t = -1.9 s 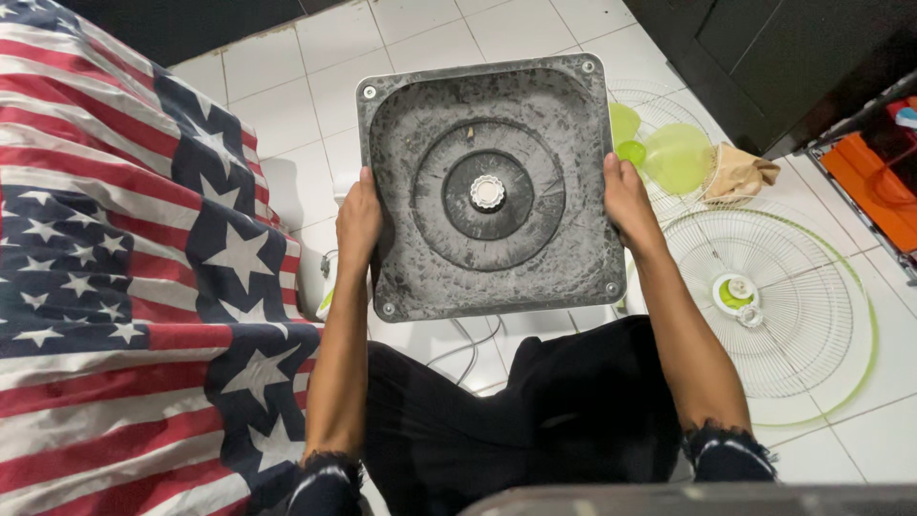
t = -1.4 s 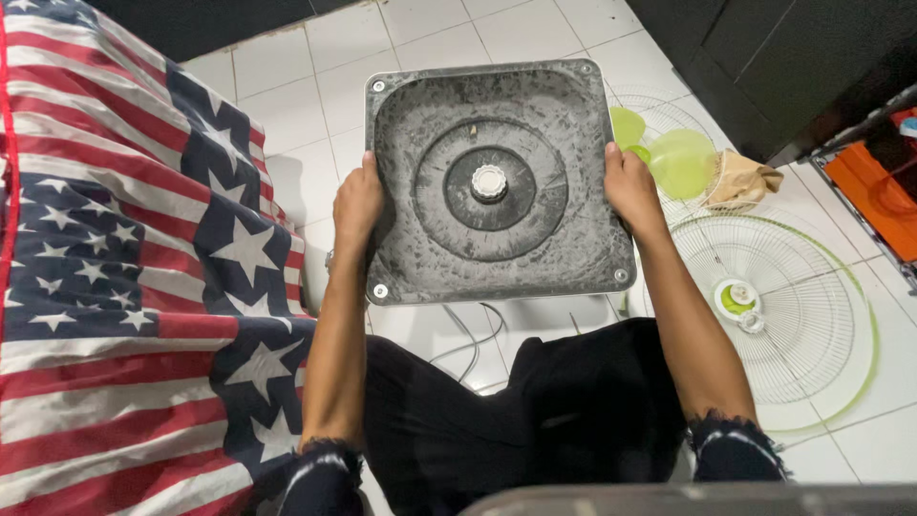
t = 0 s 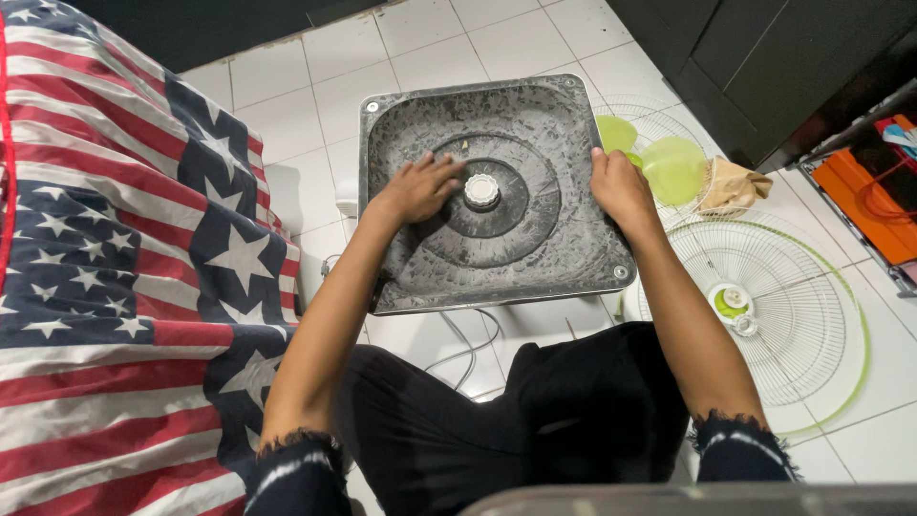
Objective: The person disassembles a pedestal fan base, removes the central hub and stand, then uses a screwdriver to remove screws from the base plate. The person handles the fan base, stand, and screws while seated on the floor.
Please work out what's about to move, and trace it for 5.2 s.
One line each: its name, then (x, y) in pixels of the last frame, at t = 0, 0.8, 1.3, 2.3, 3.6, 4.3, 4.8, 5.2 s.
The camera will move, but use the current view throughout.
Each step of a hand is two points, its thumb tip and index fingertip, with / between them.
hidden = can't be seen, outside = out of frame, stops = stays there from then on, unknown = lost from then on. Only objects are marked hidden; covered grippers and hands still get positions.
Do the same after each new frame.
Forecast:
left hand: (459, 184)/(464, 161) (388, 167)/(391, 146) (387, 166)/(389, 136) (451, 205)/(476, 161) (437, 204)/(459, 176) (435, 197)/(460, 161) (433, 195)/(451, 167) (433, 196)/(453, 165)
right hand: (597, 148)/(606, 166) (574, 161)/(602, 132) (480, 208)/(496, 170) (486, 203)/(488, 164) (499, 184)/(488, 160) (488, 207)/(485, 163) (482, 210)/(482, 175) (480, 212)/(481, 171)

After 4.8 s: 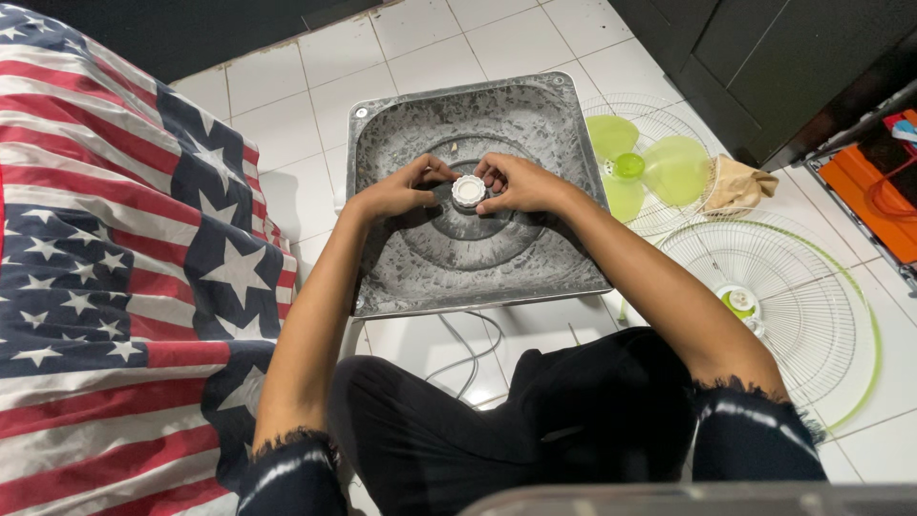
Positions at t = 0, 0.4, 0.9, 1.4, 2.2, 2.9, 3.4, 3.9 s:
right hand: (479, 215)/(479, 180) (477, 217)/(478, 176) (485, 221)/(458, 172) (491, 200)/(483, 171) (477, 211)/(460, 175) (480, 206)/(454, 171) (477, 212)/(462, 173) (478, 210)/(466, 169)

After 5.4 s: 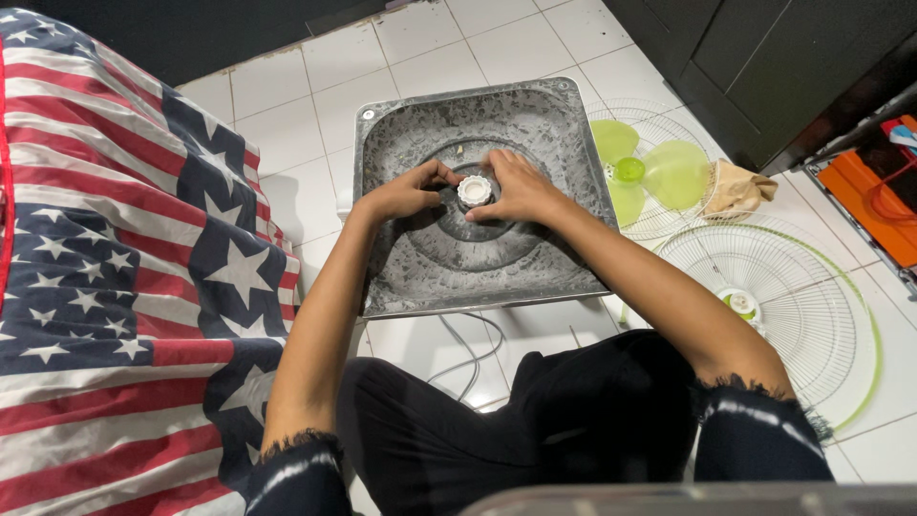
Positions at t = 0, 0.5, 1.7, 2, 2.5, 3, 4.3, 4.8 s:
square fan base: (483, 199) (482, 199) (482, 200) (481, 200) (481, 200) (482, 201) (464, 198) (454, 180)
white plastic locking nut: (474, 191) (474, 189) (472, 190) (471, 190) (471, 190) (475, 173) (550, 131) (654, 233)
left hand: (436, 200)/(453, 183) (437, 199)/(452, 184) (436, 199)/(452, 184) (437, 200)/(452, 184) (431, 201)/(452, 183) (434, 201)/(453, 183) (373, 171)/(340, 157) (365, 169)/(330, 157)
right hand: (474, 219)/(487, 168) (475, 220)/(472, 157) (470, 214)/(471, 156) (473, 214)/(475, 178) (471, 221)/(484, 178) (479, 194)/(471, 162) (546, 152)/(552, 130) (638, 238)/(662, 223)

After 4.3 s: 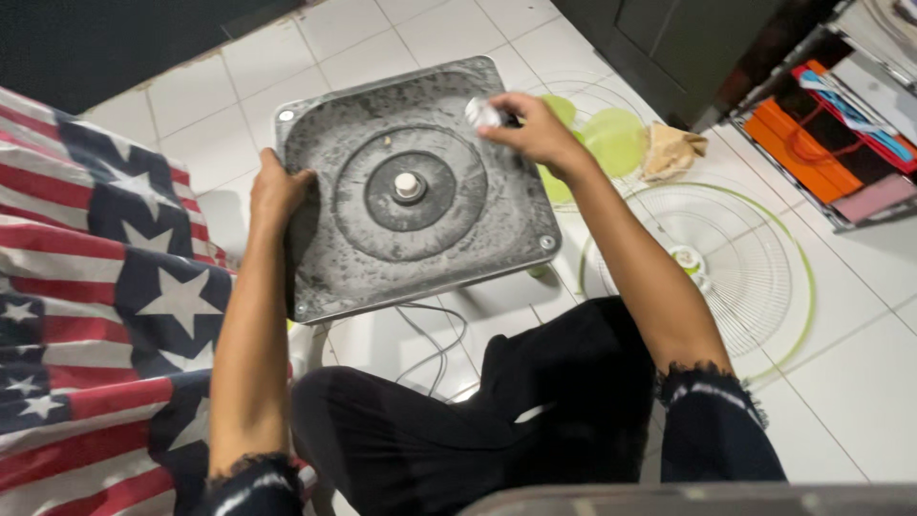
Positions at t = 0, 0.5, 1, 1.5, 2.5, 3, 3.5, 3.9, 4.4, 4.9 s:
square fan base: (411, 191) (399, 174) (386, 185) (390, 182) (424, 200) (426, 198) (422, 206) (423, 214) (403, 186) (413, 191)
white plastic locking nut: (483, 113) (597, 203) (559, 243) (551, 248) stops
left hand: (311, 172)/(274, 161) (303, 171)/(263, 162) (299, 179)/(259, 174) (299, 178)/(262, 175) (320, 176)/(282, 164) (315, 179)/(277, 165) (313, 186)/(276, 173) (307, 179)/(288, 191) (253, 160)/(265, 169) (285, 180)/(299, 169)
right hand: (481, 135)/(485, 112) (587, 212)/(608, 194) (562, 252)/(570, 245) (562, 242)/(570, 232) (508, 83)/(505, 71) (493, 115)/(552, 71) (503, 106)/(496, 132) (513, 120)/(501, 143) (517, 104)/(504, 100) (535, 130)/(509, 125)

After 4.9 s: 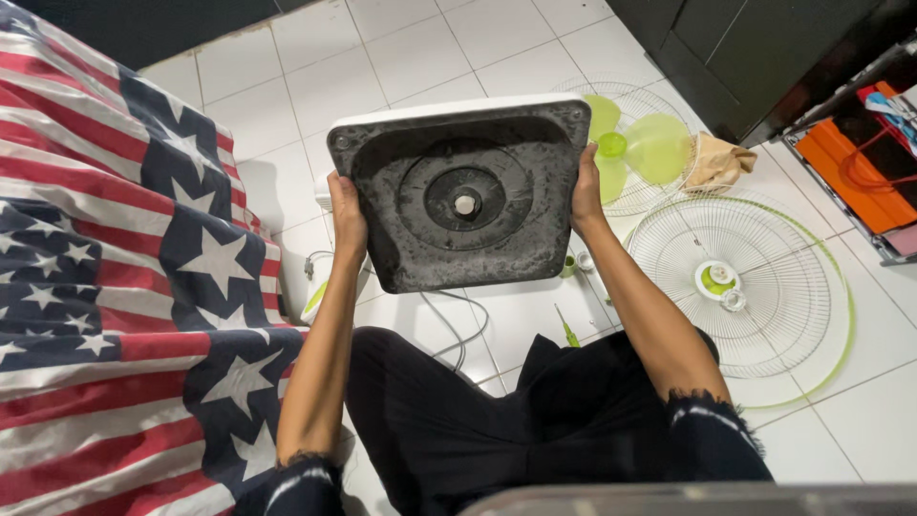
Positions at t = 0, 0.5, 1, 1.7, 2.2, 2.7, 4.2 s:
square fan base: (463, 198) (465, 182) (468, 196) (465, 197) (466, 201) (473, 231) (469, 206)
white fan stand pole: (464, 205) (455, 90) (459, 107) (456, 109) (455, 113) (459, 124) (447, 71)
left hand: (341, 178)/(353, 165) (363, 174)/(365, 156) (379, 189)/(379, 179) (365, 185)/(377, 181) (374, 143)/(392, 170) (368, 208)/(388, 209) (391, 222)/(387, 212)
right hand: (594, 148)/(565, 138) (581, 135)/(555, 130) (572, 146)/(545, 146) (567, 140)/(542, 144) (552, 118)/(540, 143) (571, 183)/(556, 196) (550, 190)/(540, 189)

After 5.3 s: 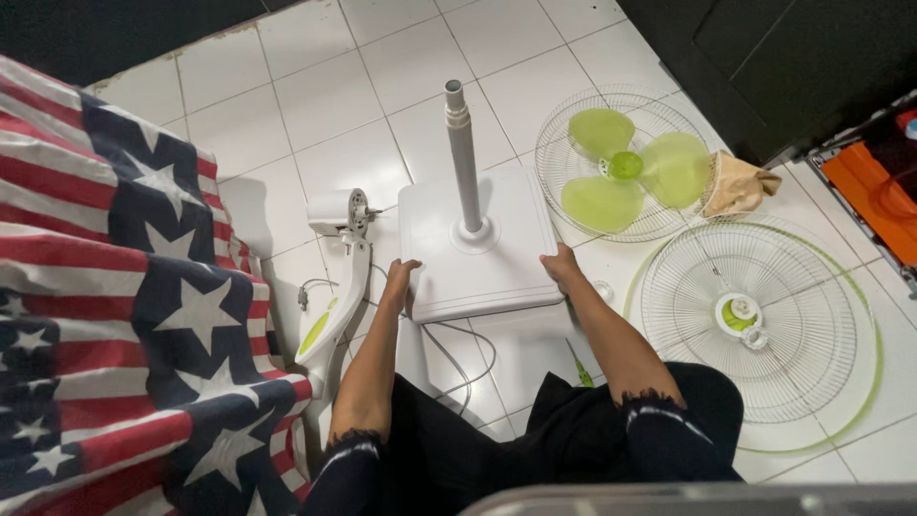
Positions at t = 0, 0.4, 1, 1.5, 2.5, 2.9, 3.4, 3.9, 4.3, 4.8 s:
square fan base: (476, 244) (475, 242) (470, 244) (470, 244) (472, 236) (477, 240) (468, 274) (470, 285) (474, 293) (477, 280)
white fan stand pole: (464, 161) (467, 176) (469, 170) (468, 171) (471, 168) (476, 170) (458, 217) (463, 239) (465, 246) (468, 252)
grey power cord: (461, 367) (461, 367) (461, 367) (461, 367) (461, 367) (455, 374) (447, 404) stops
left hand: (420, 261)/(400, 259) (423, 269)/(409, 262) (494, 287)/(468, 250) (493, 295)/(470, 256) (469, 349)/(474, 316) (450, 361)/(447, 335) (452, 334)/(432, 309) (487, 352)/(460, 299) (468, 323)/(450, 288) (495, 234)/(485, 227)
right hand: (538, 254)/(544, 247) (538, 260)/(550, 250) (461, 192)/(488, 150) (456, 178)/(473, 167) (446, 152)/(459, 157) (459, 155)/(466, 154) (436, 203)/(448, 198) (440, 229)/(448, 229) (443, 250)/(451, 225) (489, 345)/(505, 291)

